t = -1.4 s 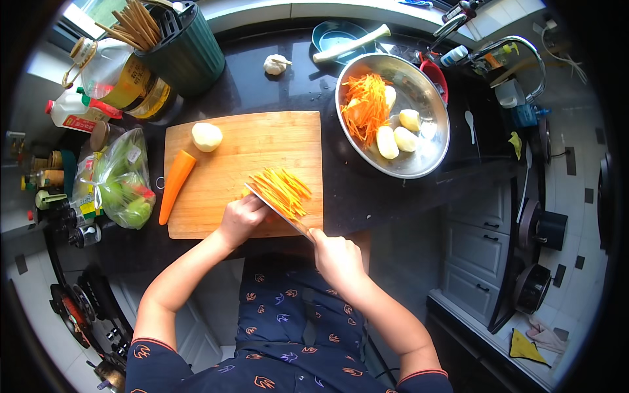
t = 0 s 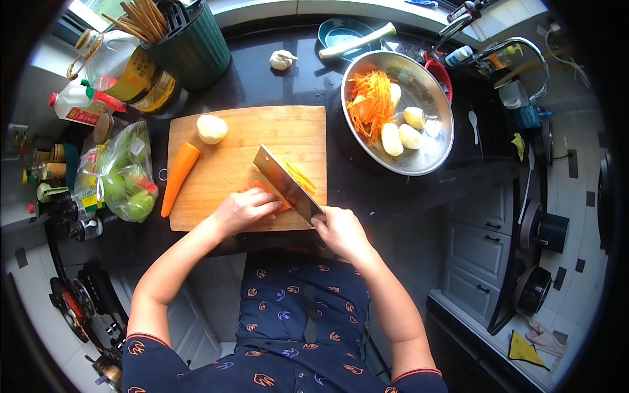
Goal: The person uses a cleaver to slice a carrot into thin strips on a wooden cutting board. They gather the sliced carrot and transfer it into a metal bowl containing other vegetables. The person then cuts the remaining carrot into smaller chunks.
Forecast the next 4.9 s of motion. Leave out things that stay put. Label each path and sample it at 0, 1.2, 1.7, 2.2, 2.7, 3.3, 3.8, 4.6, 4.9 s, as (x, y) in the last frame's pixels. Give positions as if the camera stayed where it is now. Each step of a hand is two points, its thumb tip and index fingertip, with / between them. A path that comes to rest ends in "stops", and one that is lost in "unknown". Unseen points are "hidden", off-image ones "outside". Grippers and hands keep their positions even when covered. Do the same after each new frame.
steel cleaver: (288, 184) (283, 210) (277, 204) (282, 210) (274, 202) (273, 197) (270, 188) (266, 186) (275, 199)
right hand: (314, 218)/(316, 216) (321, 249)/(320, 240) (317, 244)/(315, 230) (323, 251)/(322, 242) (316, 243)/(313, 228) (311, 236)/(311, 229) (306, 226)/(307, 224) (302, 224)/(303, 222) (312, 238)/(314, 235)

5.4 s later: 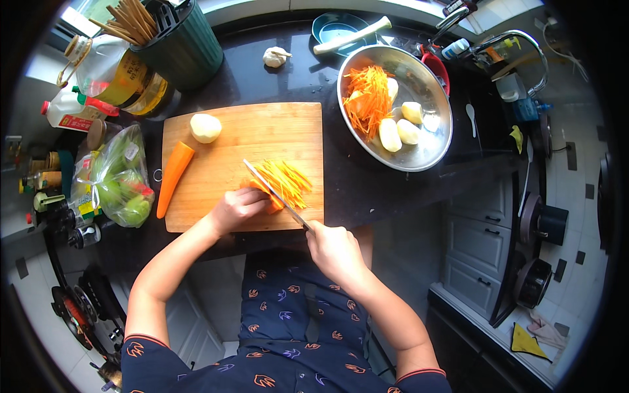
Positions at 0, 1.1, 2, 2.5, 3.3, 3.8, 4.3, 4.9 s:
steel cleaver: (276, 194) (265, 184) (268, 187) (260, 179) (265, 183) (272, 194) stops
right hand: (311, 232)/(311, 230) (299, 223)/(301, 221) (301, 225)/(304, 224) (294, 216)/(297, 218) (294, 220)/(298, 219) (307, 234)/(310, 234) (298, 228)/(302, 227) (303, 236)/(306, 234)

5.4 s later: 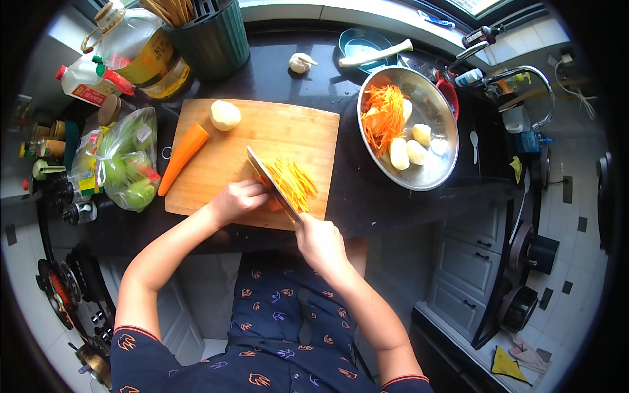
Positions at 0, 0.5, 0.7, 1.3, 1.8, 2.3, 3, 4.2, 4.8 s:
steel cleaver: (272, 184) (270, 187) (275, 185) (278, 184) (275, 191) (289, 179) (284, 194) (276, 191) (275, 192)
right hand: (299, 223)/(303, 224) (296, 226)/(300, 225) (299, 226)/(303, 227) (298, 224)/(301, 226) (300, 232)/(304, 231) (308, 219)/(312, 218) (314, 232)/(318, 234) (305, 230)/(308, 230) (305, 231)/(307, 230)

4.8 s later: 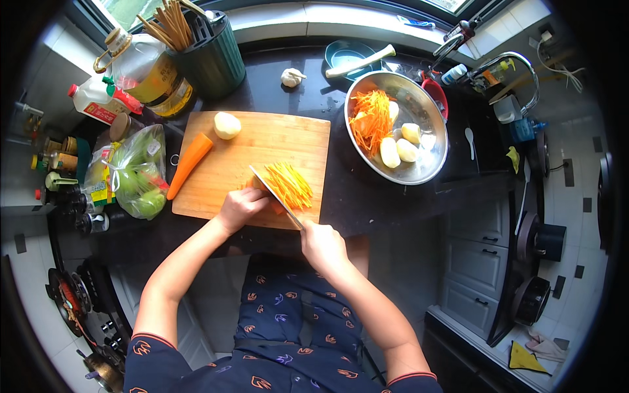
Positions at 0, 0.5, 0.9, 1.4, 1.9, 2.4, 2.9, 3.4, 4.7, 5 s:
right hand: (305, 231)/(307, 231) (305, 233)/(308, 234) (301, 224)/(302, 225) (309, 235)/(314, 237) (311, 239)/(315, 241) (310, 240)/(314, 242) (299, 225)/(301, 225) (299, 233)/(303, 235) (295, 219)/(298, 219) (300, 230)/(303, 229)

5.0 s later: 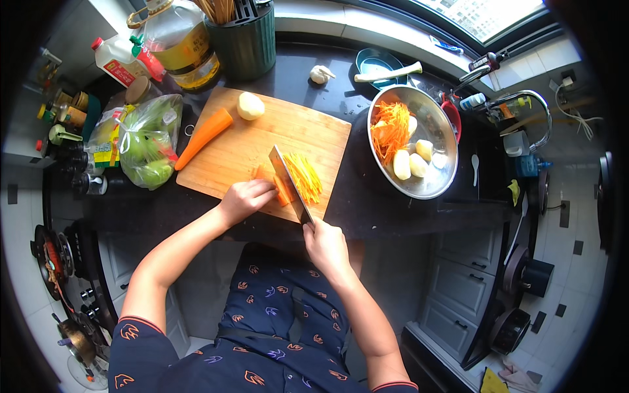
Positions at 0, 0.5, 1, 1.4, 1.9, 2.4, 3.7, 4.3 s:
steel cleaver: (290, 184) (288, 187) (289, 192) (288, 182) (284, 187) (288, 186) (293, 179) (278, 191)

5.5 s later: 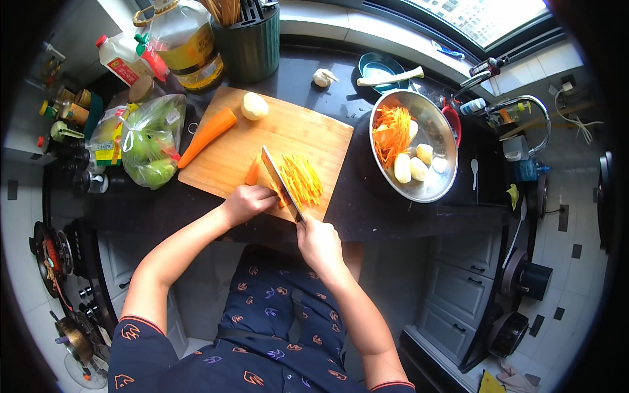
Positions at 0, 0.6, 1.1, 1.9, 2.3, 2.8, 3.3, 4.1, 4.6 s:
steel cleaver: (282, 184) (277, 186) (283, 189) (284, 188) (283, 191) (285, 192) (286, 193) stops
left hand: (271, 203)/(273, 200) (271, 203)/(276, 201) (269, 205)/(275, 200) (266, 205)/(271, 199) (267, 206)/(276, 199) (268, 208)/(276, 203) (266, 206)/(274, 200) (271, 204)/(275, 202) (246, 172)/(253, 161)
right hand: (300, 223)/(303, 225) (296, 225)/(299, 225) (300, 230)/(304, 229) (300, 228)/(304, 228) (300, 231)/(304, 230) stops

